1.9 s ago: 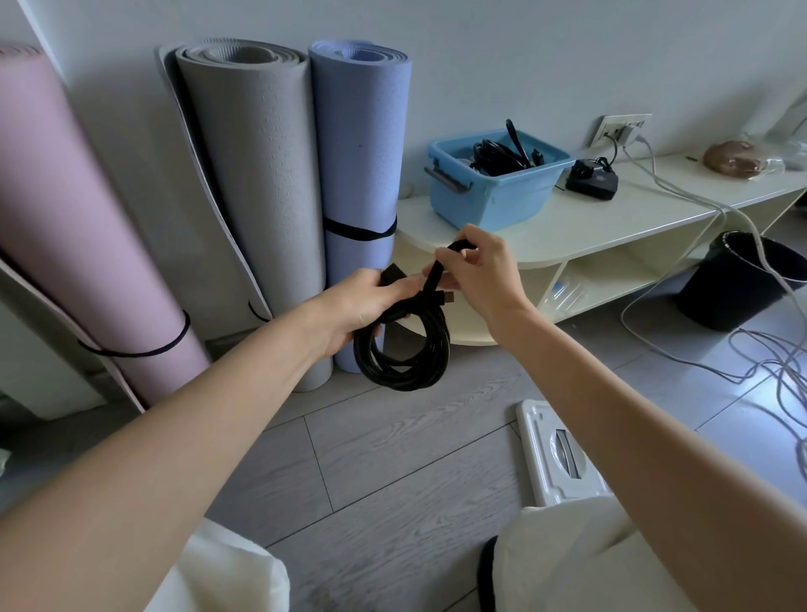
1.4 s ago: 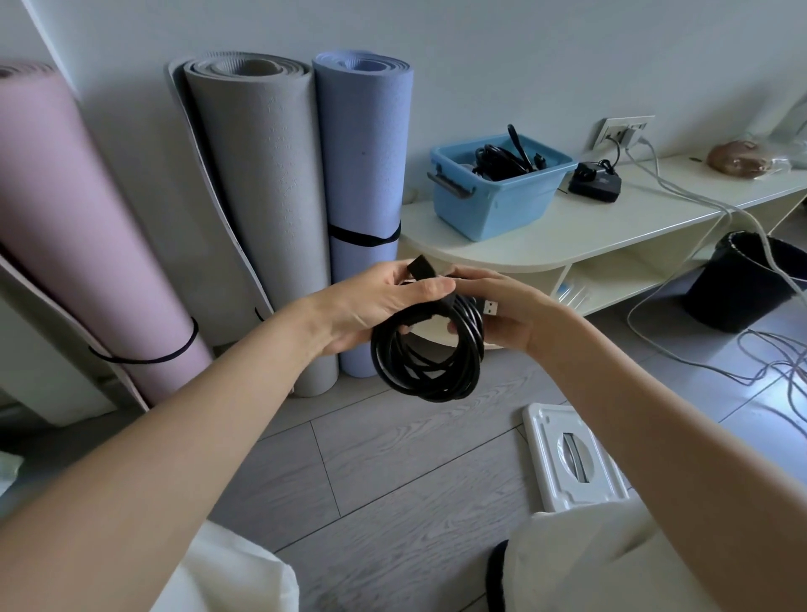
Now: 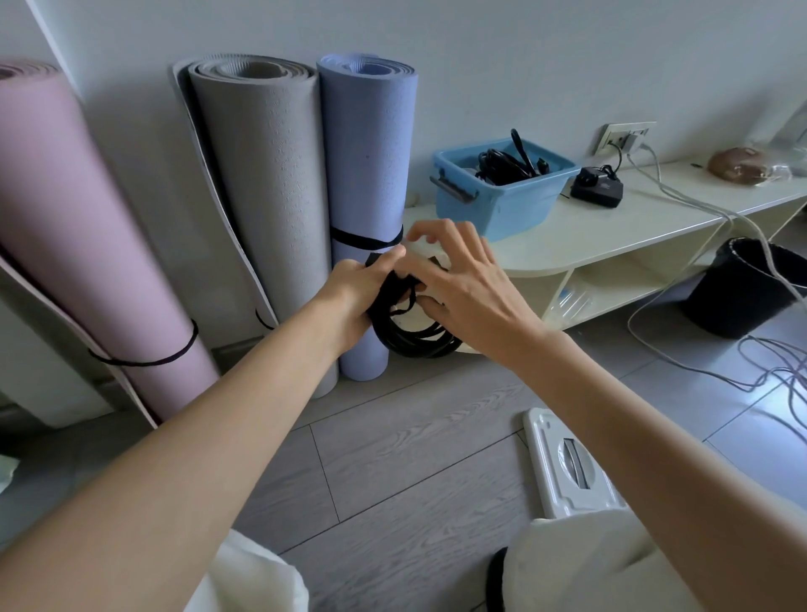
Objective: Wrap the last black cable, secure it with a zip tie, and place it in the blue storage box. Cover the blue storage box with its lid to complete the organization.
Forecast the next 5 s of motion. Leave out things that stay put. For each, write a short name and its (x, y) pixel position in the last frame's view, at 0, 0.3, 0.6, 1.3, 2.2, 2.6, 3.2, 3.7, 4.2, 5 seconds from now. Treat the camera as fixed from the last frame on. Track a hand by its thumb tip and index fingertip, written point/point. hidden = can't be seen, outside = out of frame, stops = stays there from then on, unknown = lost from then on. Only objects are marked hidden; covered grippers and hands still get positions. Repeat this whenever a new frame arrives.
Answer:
coiled black cable: (406, 313) (399, 324) (401, 339) (405, 327) (414, 334) (405, 315) (519, 128) (494, 152) stops
white box lid with handle: (574, 463) (574, 463) (574, 463) (574, 463) (574, 463) (574, 463) (574, 463) (574, 463) (575, 468) (605, 247)
left hand: (406, 249)/(409, 276) (401, 260)/(405, 288) (400, 265)/(396, 296) (404, 261)/(411, 295) (446, 286)/(425, 281) (400, 260)/(405, 270) (464, 134)/(460, 126) (504, 236)/(517, 238) (541, 385)/(545, 393) (584, 215)/(566, 209)
right hand: (428, 291)/(401, 263) (407, 318)/(399, 321) (399, 304)/(399, 307) (398, 266)/(408, 272) (416, 277)/(422, 266) (411, 324)/(400, 271) (551, 127)/(553, 113) (581, 212)/(567, 216) (573, 458)/(566, 454) (617, 266)/(625, 244)

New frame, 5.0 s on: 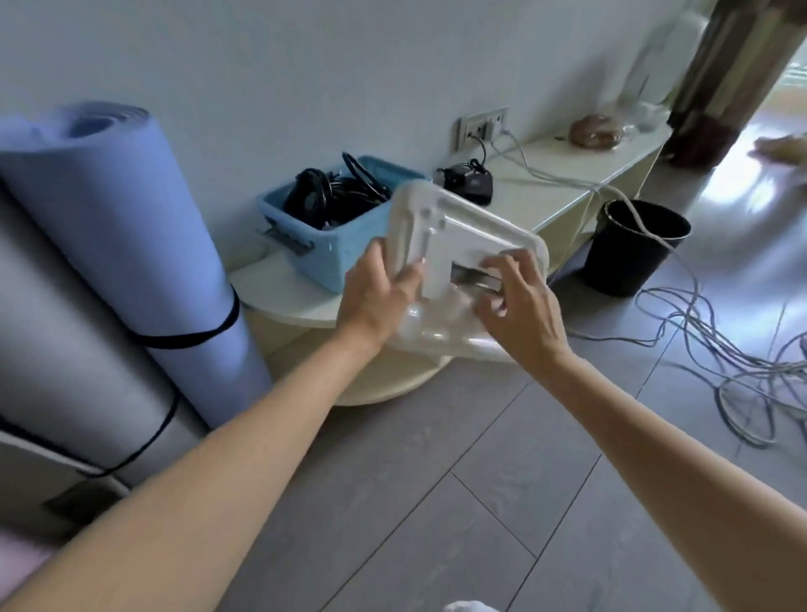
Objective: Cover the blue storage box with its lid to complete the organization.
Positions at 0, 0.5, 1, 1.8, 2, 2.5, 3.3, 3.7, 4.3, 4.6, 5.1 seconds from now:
white box lid with handle: (464, 274) (345, 170) (343, 178) (356, 193) (339, 148) (339, 185) (347, 189) (343, 199) stops
blue storage box: (338, 231) (338, 231) (338, 231) (347, 252) (351, 227) (359, 241) (357, 241) (365, 254) (349, 251) (346, 254) (343, 258)
left hand: (419, 254)/(403, 247) (323, 159)/(295, 167) (310, 169)/(303, 158) (274, 175)/(271, 173) (258, 172)/(279, 182) (322, 183)/(315, 170) (320, 178)/(308, 187) (373, 189)/(349, 171) (268, 190)/(267, 171) (272, 201)/(251, 218) (264, 201)/(264, 184)
right hand: (478, 298)/(482, 269) (350, 157)/(361, 135) (325, 164)/(330, 166) (368, 247)/(335, 175) (371, 205)/(327, 127) (380, 227)/(325, 173) (394, 166)/(408, 177) (401, 187)/(407, 194) (306, 197)/(315, 177) (304, 205)/(308, 186) (328, 200)/(340, 188)

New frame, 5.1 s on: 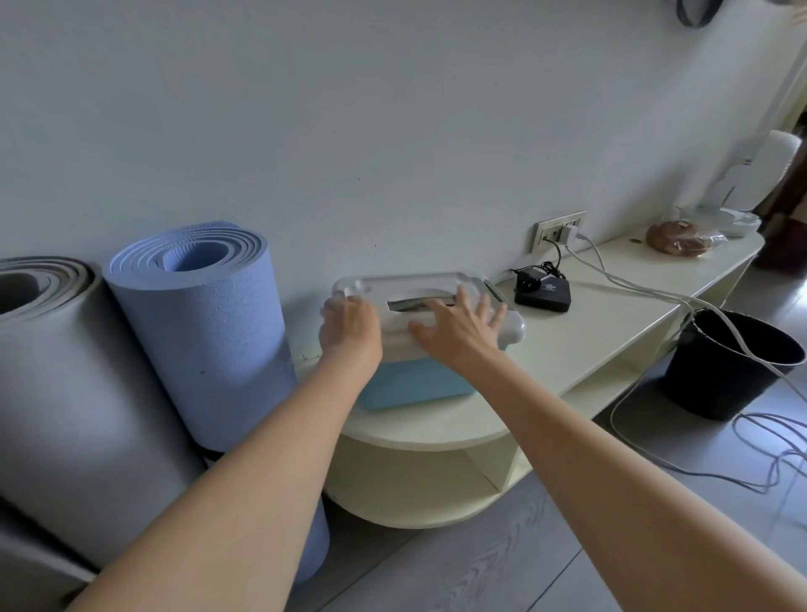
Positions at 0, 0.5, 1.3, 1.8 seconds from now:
white box lid with handle: (422, 310) (423, 311) (425, 310) (397, 297)
blue storage box: (416, 376) (415, 374) (414, 377) (397, 365)
left hand: (348, 316)/(349, 296) (374, 322)/(340, 333) (339, 316)/(330, 320) (348, 306)/(347, 295)
right hand: (412, 321)/(423, 305) (370, 322)/(374, 286) (364, 325)/(350, 311) (363, 320)/(350, 296)

